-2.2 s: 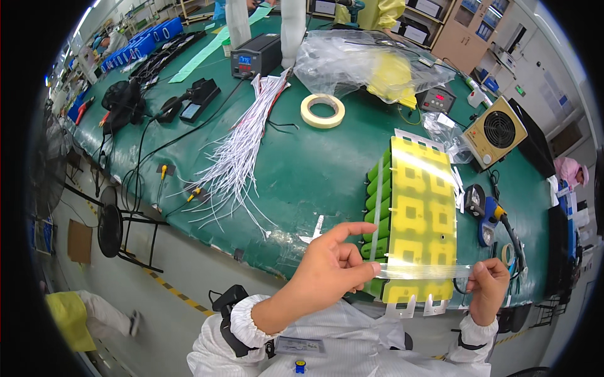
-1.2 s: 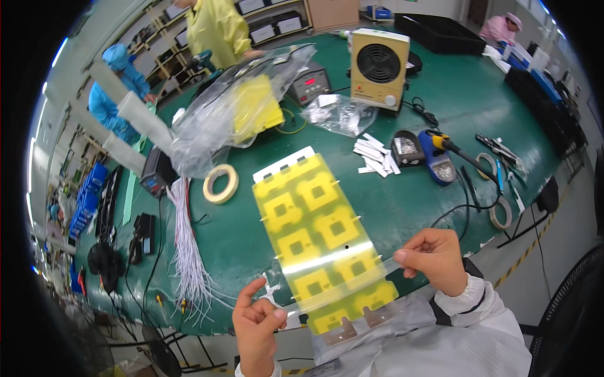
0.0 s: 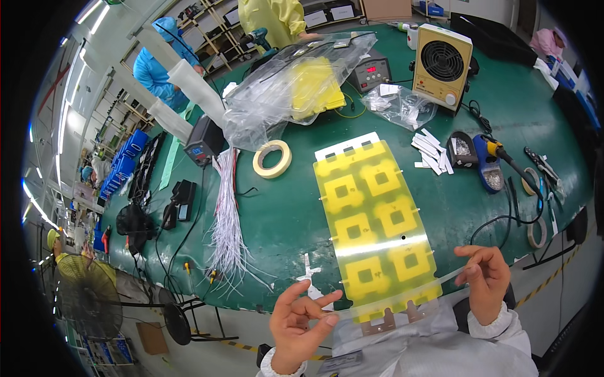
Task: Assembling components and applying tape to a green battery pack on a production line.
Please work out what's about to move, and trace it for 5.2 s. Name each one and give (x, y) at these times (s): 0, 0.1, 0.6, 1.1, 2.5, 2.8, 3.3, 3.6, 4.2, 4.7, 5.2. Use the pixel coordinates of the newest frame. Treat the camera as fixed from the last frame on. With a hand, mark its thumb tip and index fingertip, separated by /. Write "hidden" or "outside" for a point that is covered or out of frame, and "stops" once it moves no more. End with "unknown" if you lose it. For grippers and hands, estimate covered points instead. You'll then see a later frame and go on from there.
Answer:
clear fiber tape strip: (396, 299) (401, 302) (398, 304) (396, 302) (380, 279) stops
left hand: (334, 317)/(302, 276) (336, 316)/(305, 277) (325, 315)/(293, 276) (326, 316)/(294, 277) (310, 291)/(284, 264) (309, 289)/(285, 265) (311, 289)/(287, 265) (312, 291)/(288, 265) (313, 289)/(287, 264) (315, 288)/(290, 266) (315, 291)/(291, 270)
right hand: (471, 262)/(473, 263) (475, 266)/(475, 267) (466, 273)/(464, 275) (465, 272)/(462, 275) (437, 255)/(439, 262) stops

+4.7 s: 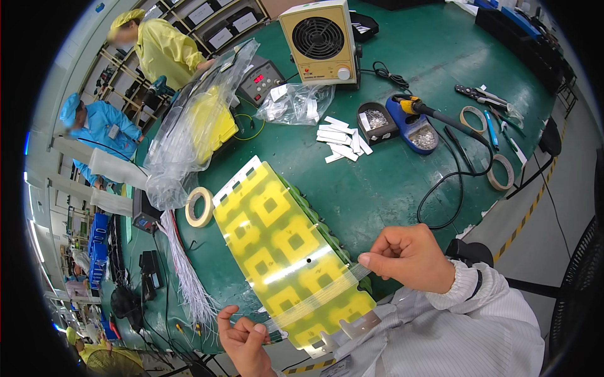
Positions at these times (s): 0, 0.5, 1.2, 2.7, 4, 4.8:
clear fiber tape strip: (316, 300) (318, 302) (336, 290) (350, 277) (316, 296) (307, 303)
left hand: (261, 322)/(237, 307) (267, 323)/(242, 308) (285, 314)/(265, 297) (285, 297)/(280, 295) (289, 357)/(279, 322) (270, 367)/(268, 323)
right hand: (365, 260)/(374, 264) (368, 260)/(377, 263) (384, 239)/(398, 244) (390, 230)/(404, 238) (362, 256)/(367, 261) (354, 265)/(354, 273)

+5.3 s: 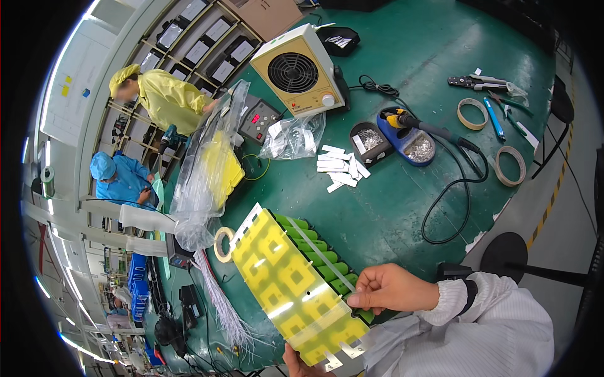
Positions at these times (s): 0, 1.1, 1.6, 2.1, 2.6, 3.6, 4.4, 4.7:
left hand: outside/(290, 343) outside/(290, 343) (281, 376)/(295, 343) (298, 364)/(307, 339) (325, 323)/(319, 319) (332, 317)/(322, 308) (322, 323)/(317, 313) (258, 328)/(267, 307)
right hand: (351, 297)/(357, 300) (361, 297)/(366, 293) (358, 300)/(351, 292) (368, 296)/(361, 290) (375, 282)/(365, 276) (390, 264)/(382, 254) (397, 259)/(386, 255) (395, 225)/(389, 219)

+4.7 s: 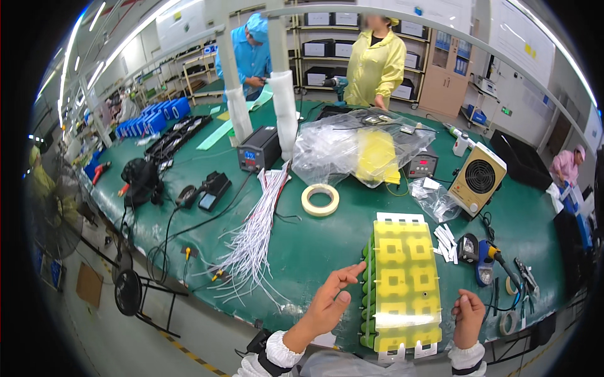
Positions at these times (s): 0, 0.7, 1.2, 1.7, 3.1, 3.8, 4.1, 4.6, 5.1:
clear fiber tape strip: (447, 347) (447, 347) (447, 347) (447, 347) (488, 350) (463, 373) outside outside outside
left hand: (348, 292)/(356, 280) (364, 295)/(358, 277) (367, 299)/(351, 276) (348, 275)/(338, 261) (413, 364)/(426, 351) (451, 368)/(456, 363) outside outside outside
right hand: (463, 297)/(459, 293) (460, 291)/(455, 287) (461, 304)/(455, 297) (478, 342)/(475, 338) (480, 361)/(473, 363) (452, 373)/(455, 364) outside/(443, 364) (457, 345)/(441, 338) (413, 375)/(413, 356)

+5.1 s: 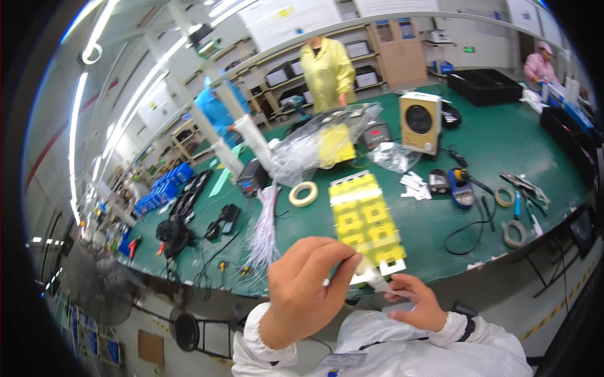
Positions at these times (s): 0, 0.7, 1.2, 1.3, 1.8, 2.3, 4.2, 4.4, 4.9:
clear fiber tape strip: (379, 283) (387, 273) (387, 264) (381, 258) (363, 238) (356, 249) (357, 242) (310, 250) (335, 249)
left hand: (351, 256)/(346, 254) (340, 262)/(331, 259) (338, 276)/(325, 273) (338, 275)/(323, 271) (334, 267)/(319, 258) (310, 264)/(302, 260) (310, 261)/(301, 260) (269, 263)/(267, 266) (247, 266)/(249, 268)
right hand: (400, 299)/(394, 281) (437, 289)/(431, 282) (460, 243)/(449, 224) (458, 235)/(452, 214) (441, 206)/(442, 202) (416, 220)/(410, 207) (436, 215)/(431, 200) (362, 185)/(345, 136) (351, 224)/(342, 216)

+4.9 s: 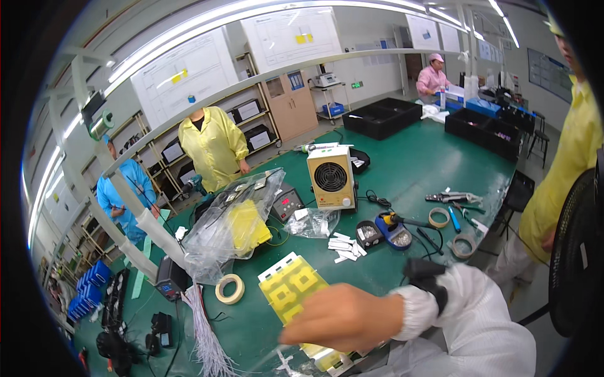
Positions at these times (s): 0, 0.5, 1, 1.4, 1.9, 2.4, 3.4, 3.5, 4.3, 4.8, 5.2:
clear fiber tape strip: (289, 354) (324, 342) (313, 307) (289, 284) (294, 274) (298, 277) (292, 288) (292, 288) (286, 289) stops
left hand: outside (266, 367)/(256, 366) (262, 341)/(252, 340) (251, 313)/(239, 304) (259, 300)/(258, 298) (266, 300)/(263, 296) (257, 309)/(242, 300) (256, 309)/(241, 300) (249, 311)/(234, 301) stops
right hand: (307, 339)/(295, 338) (389, 303)/(385, 300) (365, 260)/(363, 255) (339, 241)/(339, 236) (332, 234)/(335, 230) (332, 244)/(333, 240) (323, 260)/(323, 260) (323, 261)/(323, 261) (316, 259)/(314, 261) (318, 264)/(317, 267) (319, 264)/(318, 266)

